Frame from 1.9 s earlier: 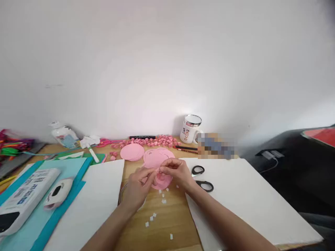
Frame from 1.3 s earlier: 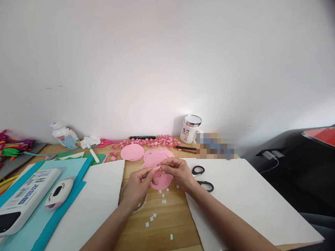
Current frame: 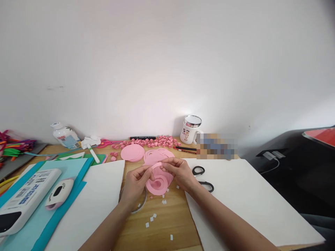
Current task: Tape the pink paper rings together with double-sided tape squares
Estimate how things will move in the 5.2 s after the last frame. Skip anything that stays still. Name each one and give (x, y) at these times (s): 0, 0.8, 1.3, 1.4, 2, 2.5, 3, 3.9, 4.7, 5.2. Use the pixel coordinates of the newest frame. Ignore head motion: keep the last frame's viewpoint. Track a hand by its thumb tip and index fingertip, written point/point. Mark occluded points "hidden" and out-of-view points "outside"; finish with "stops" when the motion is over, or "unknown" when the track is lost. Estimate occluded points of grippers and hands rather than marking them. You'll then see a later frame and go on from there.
left hand: (153, 170)/(154, 179) (154, 170)/(155, 179) (155, 171)/(156, 181) (155, 171)/(156, 182) (155, 171)/(157, 181) (154, 170)/(156, 179) (155, 170)/(156, 179) (155, 170)/(156, 179) (154, 170)/(152, 169) (155, 170)/(158, 171)

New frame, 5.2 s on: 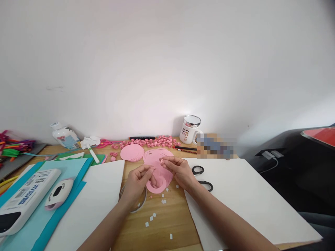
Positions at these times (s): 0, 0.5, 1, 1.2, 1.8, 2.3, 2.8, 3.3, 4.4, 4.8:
left hand: (155, 170)/(158, 170) (155, 170)/(160, 174) (156, 171)/(160, 175) (157, 171)/(161, 172) (156, 171)/(160, 167) (156, 170)/(161, 169) (153, 168)/(158, 166) (156, 172)/(160, 177) (156, 170)/(159, 172) (157, 171)/(159, 174)
right hand: (166, 162)/(165, 160) (165, 163)/(166, 163) (165, 164)/(165, 161) (165, 165)/(166, 163) (165, 164)/(165, 162) (165, 163)/(166, 161) (166, 161)/(164, 157) (163, 167)/(163, 165) stops

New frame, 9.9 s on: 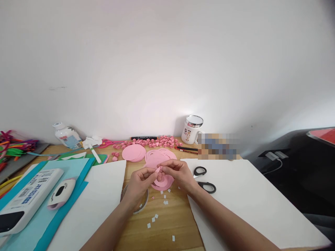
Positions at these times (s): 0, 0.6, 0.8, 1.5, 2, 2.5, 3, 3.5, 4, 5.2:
right hand: (164, 169)/(161, 167) (164, 170)/(161, 168) (163, 172)/(162, 169) (164, 170)/(162, 168) (163, 170)/(162, 169) (164, 168)/(160, 167) (163, 170)/(161, 168) (162, 176)/(162, 169) (160, 182)/(163, 175) (161, 173)/(164, 168)

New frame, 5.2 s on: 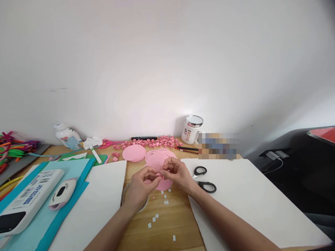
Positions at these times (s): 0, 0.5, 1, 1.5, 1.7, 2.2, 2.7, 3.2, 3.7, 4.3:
pink paper spiral strip: (162, 179) (161, 178) (160, 178) (159, 179) (160, 179) (160, 178) (159, 180) (159, 177) (158, 174) (159, 173)
left hand: (161, 177)/(158, 176) (158, 172)/(157, 176) (158, 175)/(159, 175) (158, 175)/(156, 168) (159, 176)/(157, 169) (160, 174)/(158, 167) (160, 177)/(155, 164) (160, 174)/(156, 166) (160, 174)/(157, 172) (160, 175)/(160, 172)
right hand: (161, 173)/(165, 168) (161, 170)/(161, 170) (160, 172)/(157, 173) (159, 179)/(156, 176) (159, 182)/(156, 178) (163, 176)/(157, 172) (159, 181)/(151, 174) (162, 176)/(155, 170) (161, 173)/(158, 172) (160, 172)/(156, 170)

